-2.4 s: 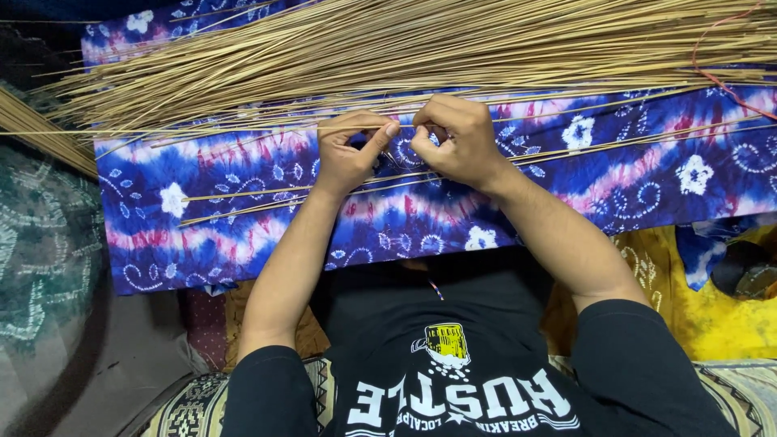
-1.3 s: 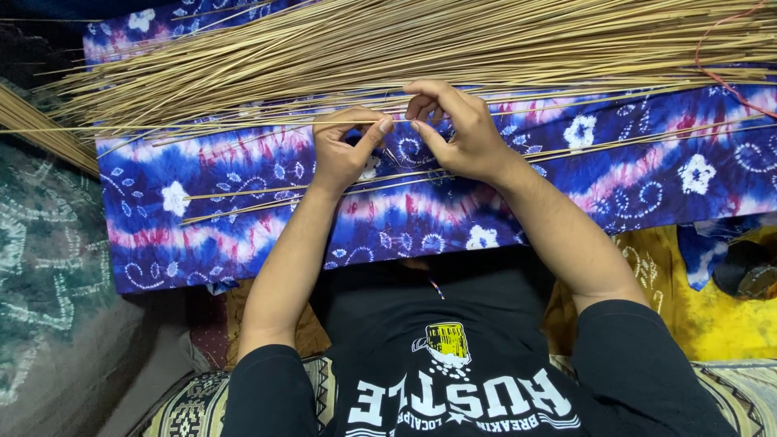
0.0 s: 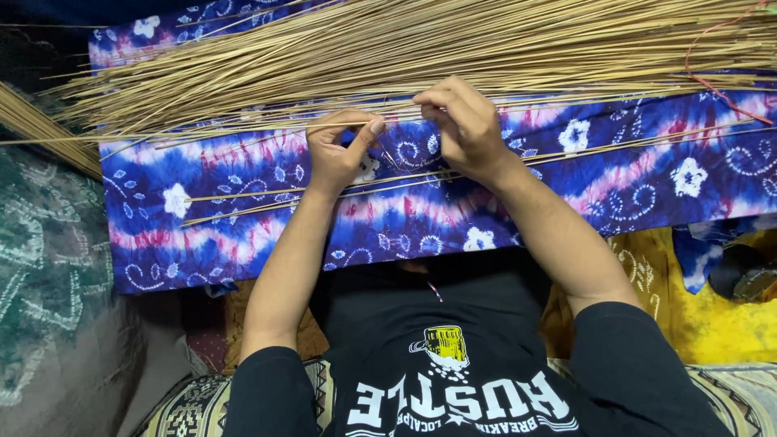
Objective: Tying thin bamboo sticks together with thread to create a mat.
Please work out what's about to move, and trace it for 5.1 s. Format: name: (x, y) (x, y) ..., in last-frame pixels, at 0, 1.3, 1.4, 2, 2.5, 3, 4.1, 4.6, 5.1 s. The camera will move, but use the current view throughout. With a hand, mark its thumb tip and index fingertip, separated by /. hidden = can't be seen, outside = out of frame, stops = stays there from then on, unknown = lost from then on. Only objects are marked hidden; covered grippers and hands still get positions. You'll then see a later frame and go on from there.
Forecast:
left hand: (379, 121)/(383, 126) (393, 128)/(393, 126) (393, 128)/(393, 126) (390, 125)/(392, 127) (390, 126)/(391, 131) (387, 125)/(390, 132) stops
right hand: (432, 106)/(419, 101) (410, 130)/(410, 131) (411, 128)/(412, 131) (411, 126)/(408, 131) (412, 124)/(406, 130) (414, 123)/(406, 131) (417, 122)/(404, 126) (403, 124)/(411, 133) (419, 124)/(406, 133)

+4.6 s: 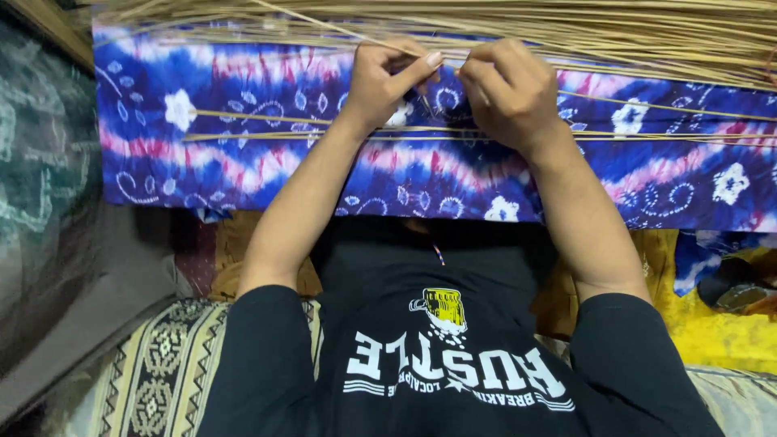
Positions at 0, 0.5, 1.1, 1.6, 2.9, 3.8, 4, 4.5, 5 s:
right hand: (464, 59)/(471, 71) (485, 63)/(465, 71) (489, 64)/(466, 72) (493, 64)/(468, 76) (469, 66)/(461, 51) (479, 64)/(461, 55) (478, 64)/(463, 55) (478, 74)/(454, 59) (478, 77)/(453, 66)

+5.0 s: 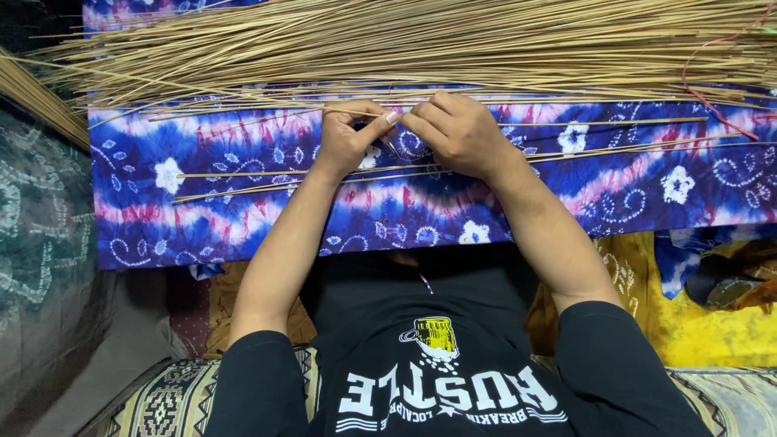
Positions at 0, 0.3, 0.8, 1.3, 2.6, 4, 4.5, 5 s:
right hand: (426, 123)/(404, 117) (423, 122)/(404, 118) (418, 116)/(411, 106) (417, 105)/(415, 109) (436, 123)/(409, 123) (426, 120)/(402, 113) stops

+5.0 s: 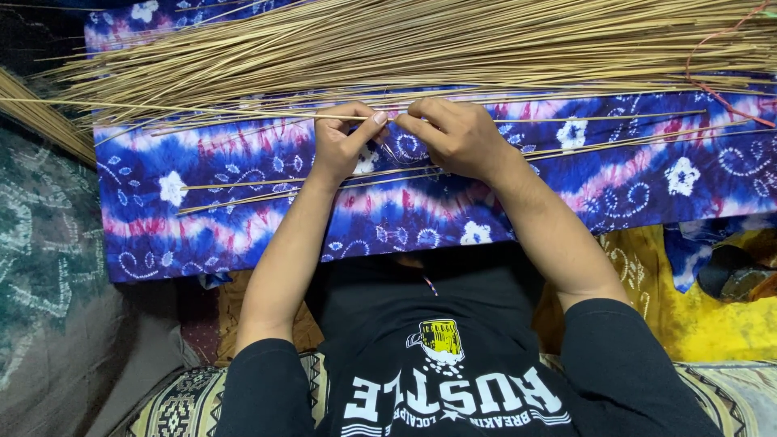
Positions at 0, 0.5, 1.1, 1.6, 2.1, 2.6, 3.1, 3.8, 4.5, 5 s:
left hand: (389, 114)/(387, 129) (388, 114)/(386, 130) (388, 115)/(387, 130) (384, 111)/(383, 126) (380, 109)/(384, 120) (378, 108)/(384, 118) (398, 122)/(395, 116) stops

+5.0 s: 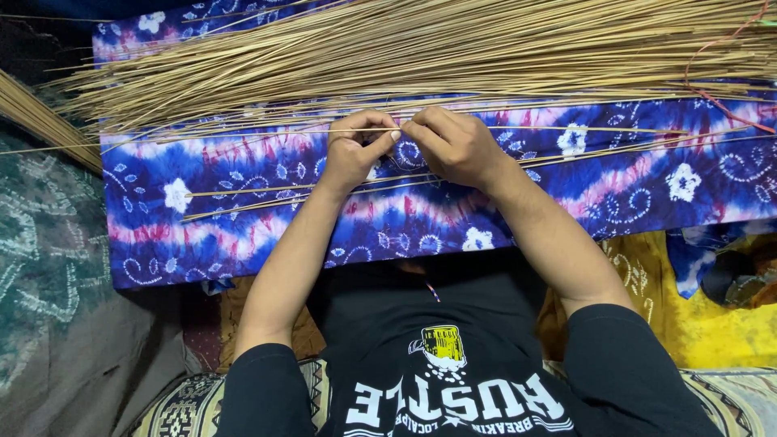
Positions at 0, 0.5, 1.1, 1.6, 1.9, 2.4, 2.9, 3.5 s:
thin bamboo stick: (358, 130) (354, 127) (354, 126) (346, 108) (341, 105) (346, 106) (350, 107) (345, 103)
left hand: (401, 133)/(397, 124) (399, 131)/(398, 121) (401, 130)/(400, 119) (376, 115)/(376, 108) (366, 113)/(366, 105) (371, 115)/(372, 106) (373, 114)/(376, 110) (364, 111)/(369, 109)
right hand: (418, 127)/(409, 131) (418, 128)/(403, 124) (418, 128)/(405, 121) (428, 113)/(408, 105) (436, 98)/(416, 102) (440, 101)/(423, 105) (445, 105)/(425, 109) (447, 105)/(422, 109)

